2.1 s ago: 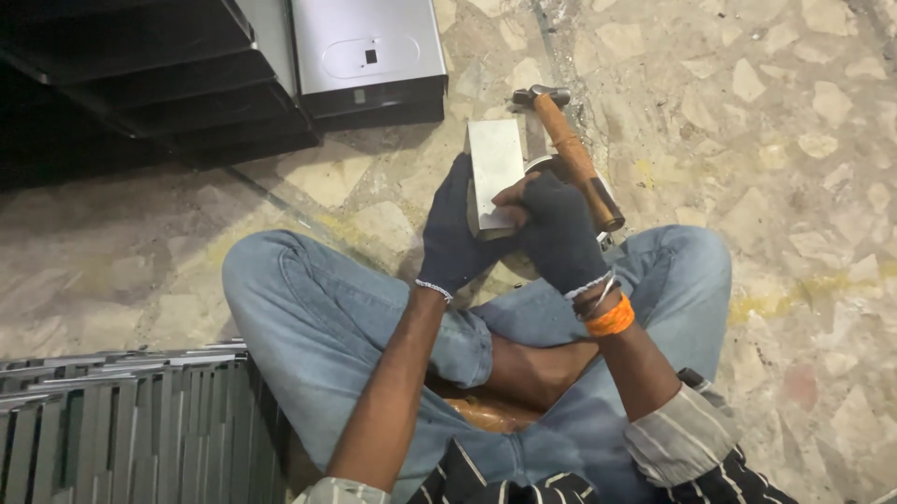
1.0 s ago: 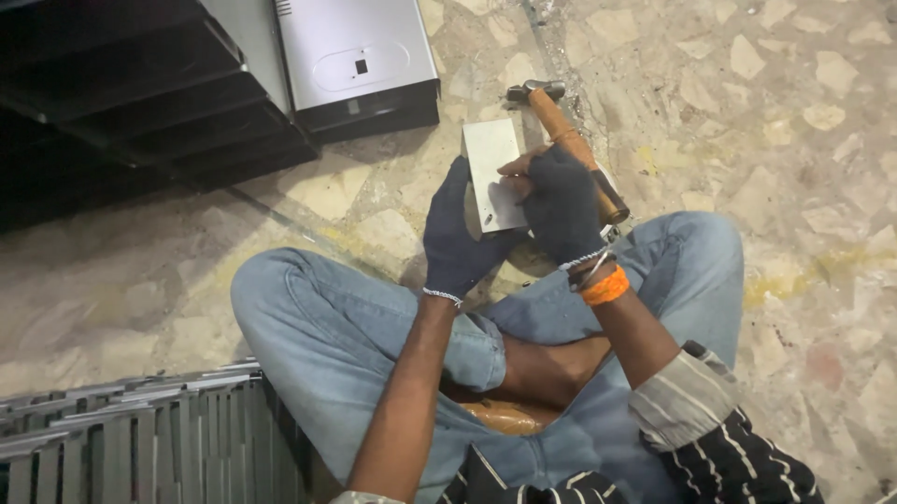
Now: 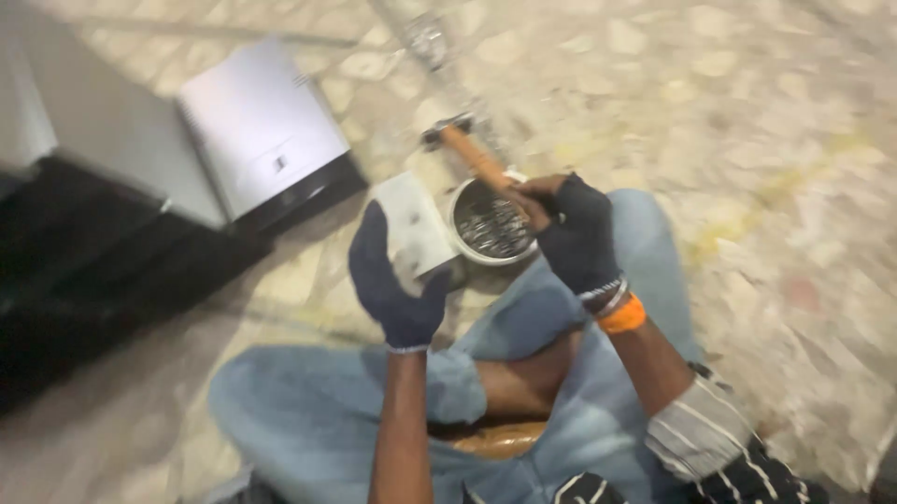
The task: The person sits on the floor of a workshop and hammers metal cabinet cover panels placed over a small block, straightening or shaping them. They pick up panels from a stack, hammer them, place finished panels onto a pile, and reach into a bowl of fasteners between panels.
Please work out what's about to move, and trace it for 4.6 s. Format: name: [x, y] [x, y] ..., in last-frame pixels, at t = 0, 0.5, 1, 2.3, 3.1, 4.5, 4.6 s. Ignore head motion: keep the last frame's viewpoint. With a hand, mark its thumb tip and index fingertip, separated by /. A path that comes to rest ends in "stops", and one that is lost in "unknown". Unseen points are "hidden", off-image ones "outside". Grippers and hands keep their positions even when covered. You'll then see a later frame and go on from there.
left hand: [461, 264]/[381, 213] [798, 282]/[829, 227] outside [879, 293]/[877, 245] [846, 295]/[842, 249] [791, 280]/[783, 243] [794, 273]/[783, 238]
right hand: [518, 197]/[525, 187] [841, 292]/[843, 283] outside outside outside outside outside

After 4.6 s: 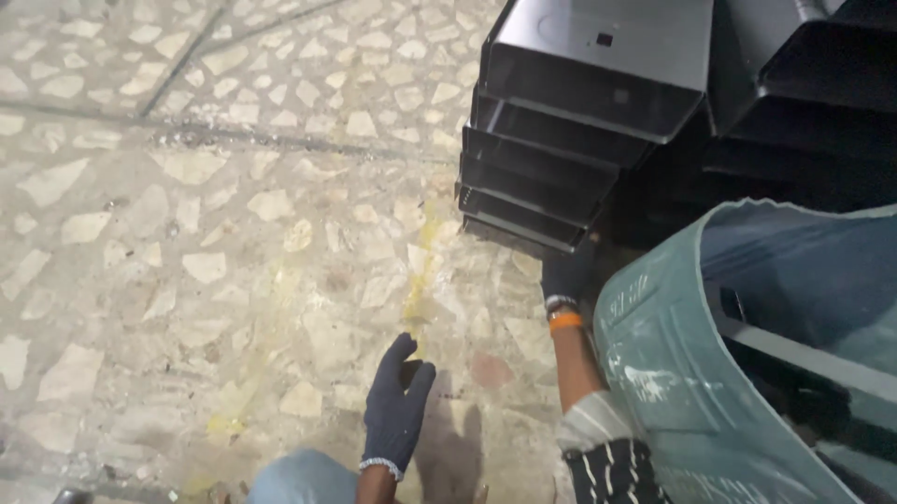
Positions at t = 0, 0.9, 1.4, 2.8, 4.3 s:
silver vented cover panel: [605, 28] [587, 42] [578, 47] [539, 97] [323, 132]
stack of dark metal cover panels: [563, 137] [546, 140] [542, 143] [490, 241] [336, 277]
left hand: [428, 366]/[406, 338] [443, 361]/[422, 332] [439, 364]/[418, 337] [407, 267]/[392, 246] [274, 335]/[274, 333]
right hand: [562, 245]/[588, 229] [558, 238]/[574, 248] [546, 237]/[556, 255] [514, 329]/[551, 305] [398, 350]/[416, 337]

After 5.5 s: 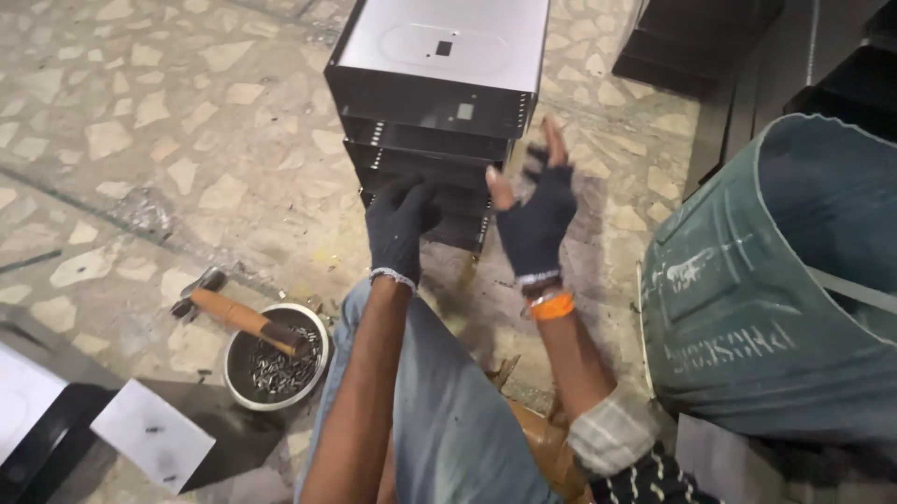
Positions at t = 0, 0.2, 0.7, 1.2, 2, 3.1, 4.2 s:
silver vented cover panel: [446, 21] [446, 21] [429, 98] [332, 243] outside [31, 463] [12, 446]
left hand: [423, 187]/[422, 180] [427, 171]/[428, 160] [392, 137]/[417, 127] [300, 321]/[302, 296] outside outside outside
right hand: [491, 170]/[551, 119] [493, 110]/[499, 66] [446, 206]/[453, 209] [374, 325]/[374, 292] [135, 342]/[70, 262] [193, 440]/[176, 379] [188, 424]/[188, 373]

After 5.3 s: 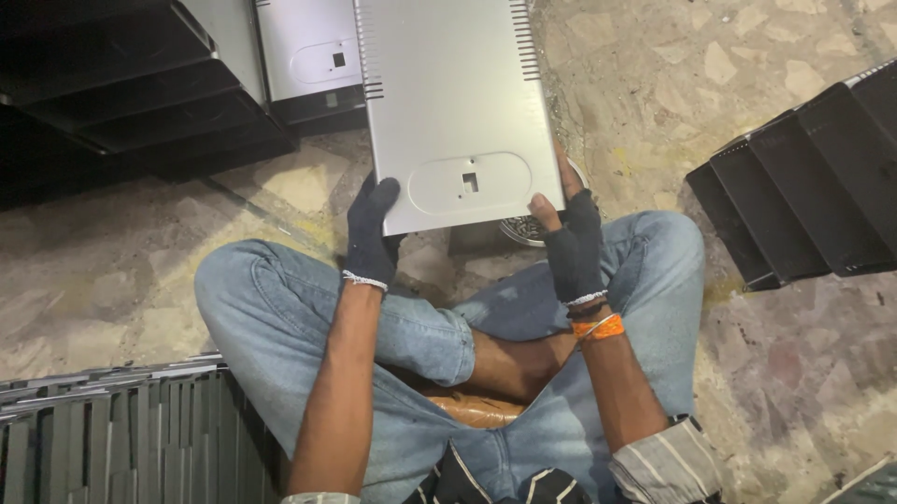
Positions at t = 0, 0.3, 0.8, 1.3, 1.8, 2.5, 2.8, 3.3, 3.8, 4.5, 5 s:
wooden-handled hammer: [563, 161] [563, 161] [563, 161] [563, 161] [611, 88] [502, 268] [681, 189] [651, 152] [523, 255] [592, 183] [725, 183]
right hand: [535, 200]/[555, 150] [536, 201]/[561, 153] [537, 198]/[561, 151] [555, 147]/[580, 129] [604, 145]/[603, 128] [510, 273]/[537, 257] [559, 211]/[600, 192] [552, 250]/[581, 225] [521, 267]/[553, 255] [551, 227]/[583, 205] [593, 203]/[629, 188]

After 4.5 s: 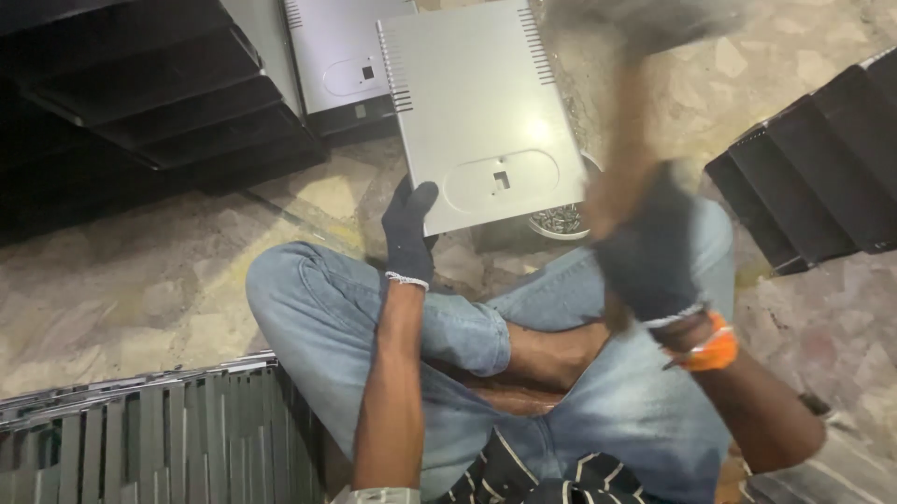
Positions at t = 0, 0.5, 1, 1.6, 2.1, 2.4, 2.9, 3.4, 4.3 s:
wooden-handled hammer: [628, 154] [759, 136] [618, 187] [572, 104] [578, 158] stops
silver vented cover panel: [479, 116] [482, 121] [477, 113] [472, 105] [465, 111] [456, 71] outside [415, 40] [377, 62]
left hand: [430, 188]/[425, 166] [428, 192]/[427, 169] [425, 185]/[423, 164] [414, 176]/[417, 159] [406, 180]/[413, 172] [393, 184]/[400, 180] [469, 107]/[506, 95] [322, 88]/[362, 60] [359, 150]/[368, 133]
right hand: [576, 216]/[605, 194] [618, 187]/[651, 172] [586, 191]/[608, 192] [561, 143]/[568, 108] [546, 113]/[548, 96] [544, 116]/[541, 107] [408, 79]/[425, 32] [418, 74]/[383, 65] [399, 152]/[398, 121]

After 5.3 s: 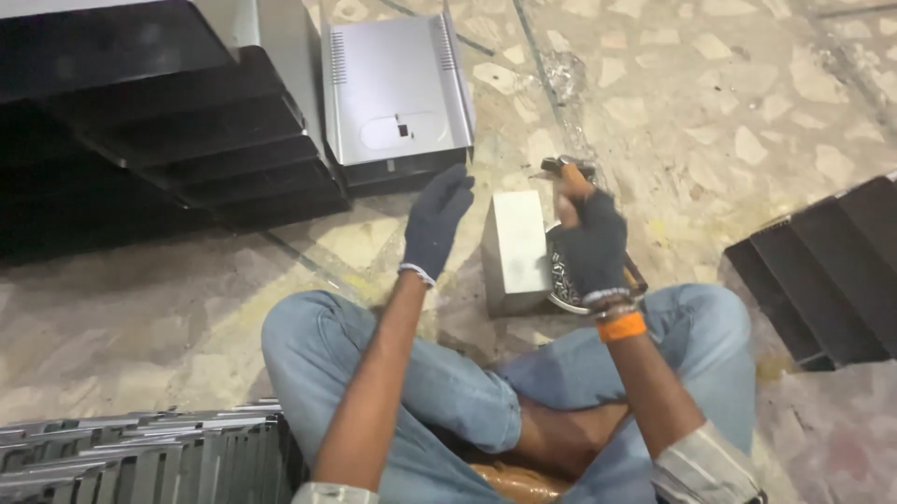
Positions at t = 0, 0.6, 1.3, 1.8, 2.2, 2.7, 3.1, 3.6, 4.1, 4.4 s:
left hand: [468, 195]/[461, 169] [464, 277]/[470, 234] [474, 267]/[476, 236] [497, 287]/[478, 224] [520, 300]/[485, 224] [520, 292]/[487, 222] [528, 294]/[499, 221] [530, 296]/[498, 225] [529, 303]/[485, 218] [533, 286]/[474, 200]
right hand: [554, 206]/[559, 199] [537, 273]/[546, 260] [544, 265]/[545, 259] [545, 248]/[541, 242] [516, 275]/[508, 268] [515, 276]/[505, 251] [532, 257]/[537, 217] [532, 242]/[523, 200] [533, 248]/[530, 205] [632, 265]/[642, 235]

